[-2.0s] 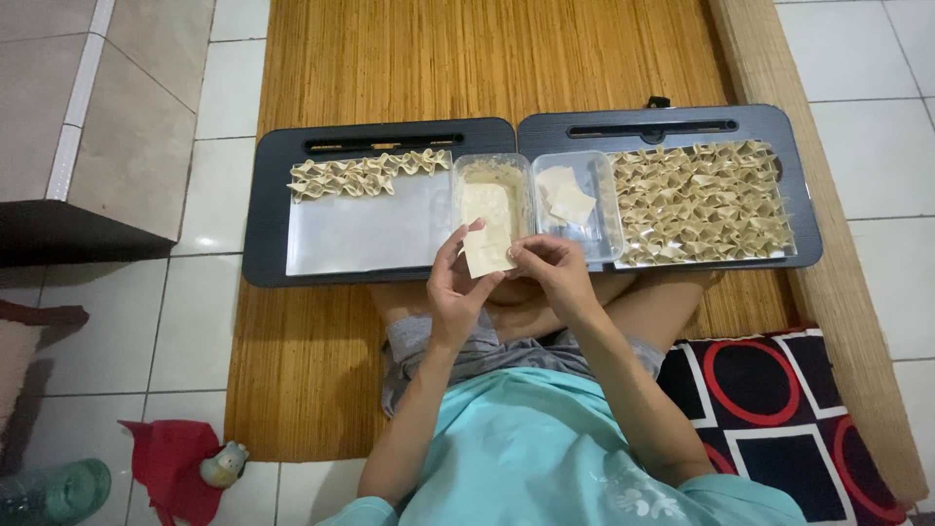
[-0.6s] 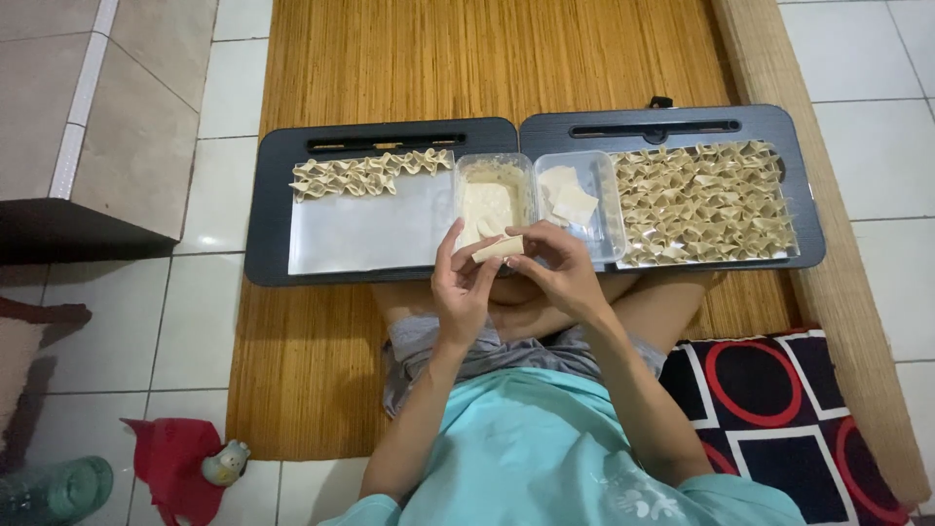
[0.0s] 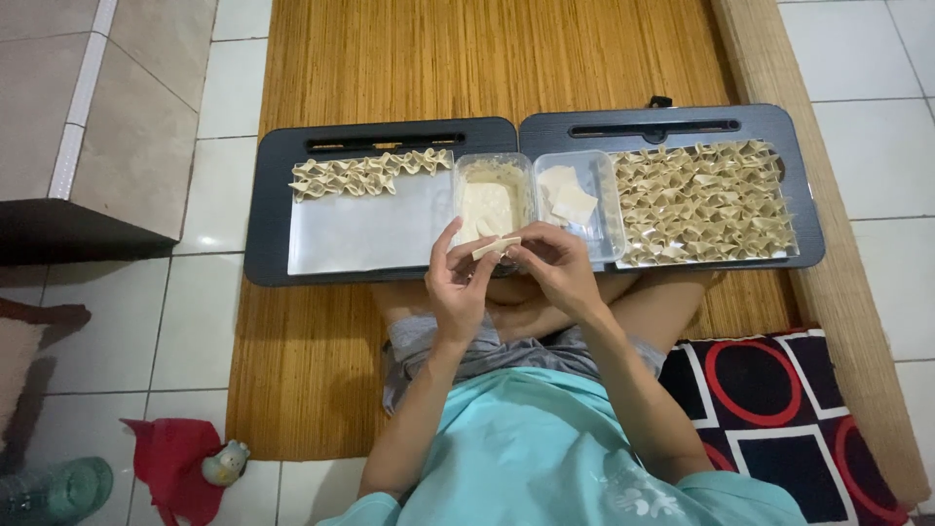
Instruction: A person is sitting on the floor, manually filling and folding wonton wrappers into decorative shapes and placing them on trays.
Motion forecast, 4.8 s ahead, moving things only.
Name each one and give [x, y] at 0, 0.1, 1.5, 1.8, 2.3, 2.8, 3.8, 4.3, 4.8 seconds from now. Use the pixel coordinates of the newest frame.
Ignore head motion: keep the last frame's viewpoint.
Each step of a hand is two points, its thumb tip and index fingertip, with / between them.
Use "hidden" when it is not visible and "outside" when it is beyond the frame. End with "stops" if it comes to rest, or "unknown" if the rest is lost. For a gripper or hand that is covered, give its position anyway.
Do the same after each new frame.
left hand: [497, 255]/[456, 217] [497, 255]/[456, 218] [499, 257]/[460, 225] [500, 258]/[462, 225] [495, 250]/[460, 222] [500, 244]/[489, 232] [508, 251]/[503, 243] [506, 252]/[499, 242] [514, 263]/[493, 223]
right hand: [509, 248]/[506, 239] [508, 247]/[506, 238] [520, 242]/[516, 253] [512, 255]/[510, 246] [522, 243]/[519, 224] [516, 246]/[514, 241] stops

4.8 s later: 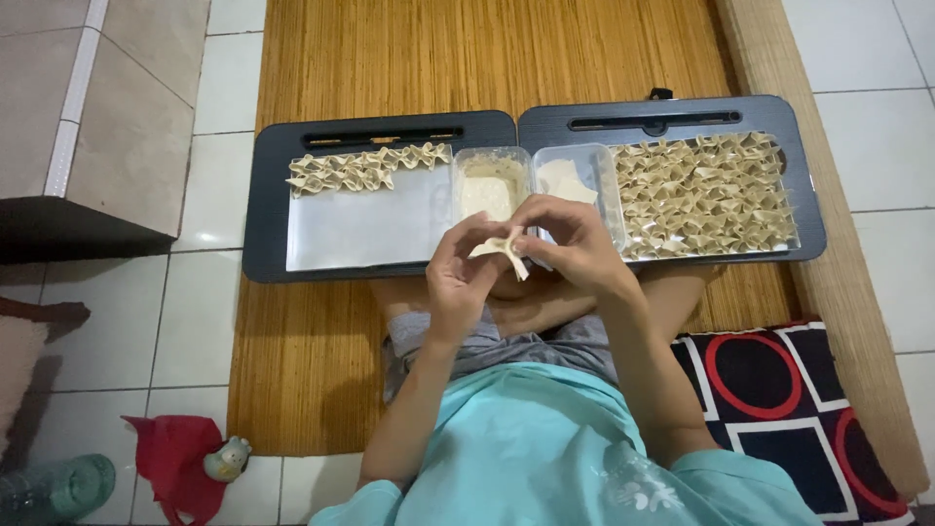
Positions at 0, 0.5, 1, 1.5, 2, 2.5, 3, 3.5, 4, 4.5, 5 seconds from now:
pale wonton wrapper: [504, 248] [482, 238] [480, 239] [488, 249] [490, 249] [491, 241] [492, 245] [495, 247] [502, 251] [490, 238] [507, 255]
left hand: [513, 256]/[492, 216] [484, 239]/[456, 219] [477, 242]/[435, 227] [465, 241]/[466, 219] [480, 248]/[485, 242] [474, 245]/[479, 234] [482, 246]/[484, 239] [488, 248]/[488, 241] [497, 251]/[497, 247] [487, 249]/[487, 241] [513, 255]/[470, 240]
right hand: [511, 243]/[507, 232] [507, 257]/[513, 246] [496, 246]/[494, 238] [506, 259]/[505, 237] [509, 262]/[502, 236] [512, 241]/[512, 233] [506, 259]/[504, 241] [502, 255]/[500, 239] [505, 250]/[509, 241] [493, 264]/[498, 232] [513, 252]/[507, 246]

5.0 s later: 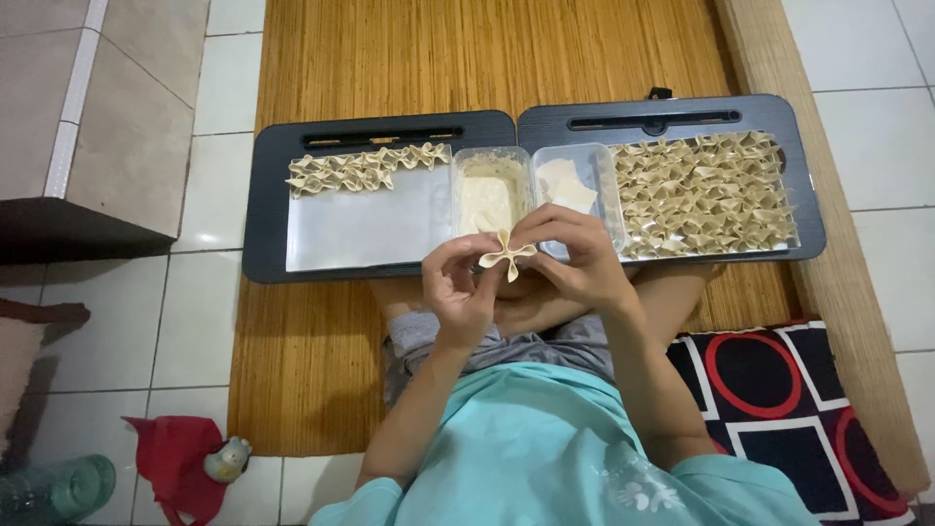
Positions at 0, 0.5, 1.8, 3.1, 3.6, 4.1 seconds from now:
pale wonton wrapper: [507, 254] [508, 254] [512, 254] [508, 252] [490, 240] [504, 241]
left hand: [512, 255]/[469, 239] [515, 257]/[460, 234] [506, 259]/[460, 230] [508, 253]/[464, 228] [489, 246]/[445, 232] [493, 250]/[454, 236]
right hand: [513, 251]/[506, 245] [515, 253]/[512, 248] [513, 253]/[516, 244] [510, 254]/[512, 250] [509, 259]/[523, 235] [513, 242]/[514, 232]

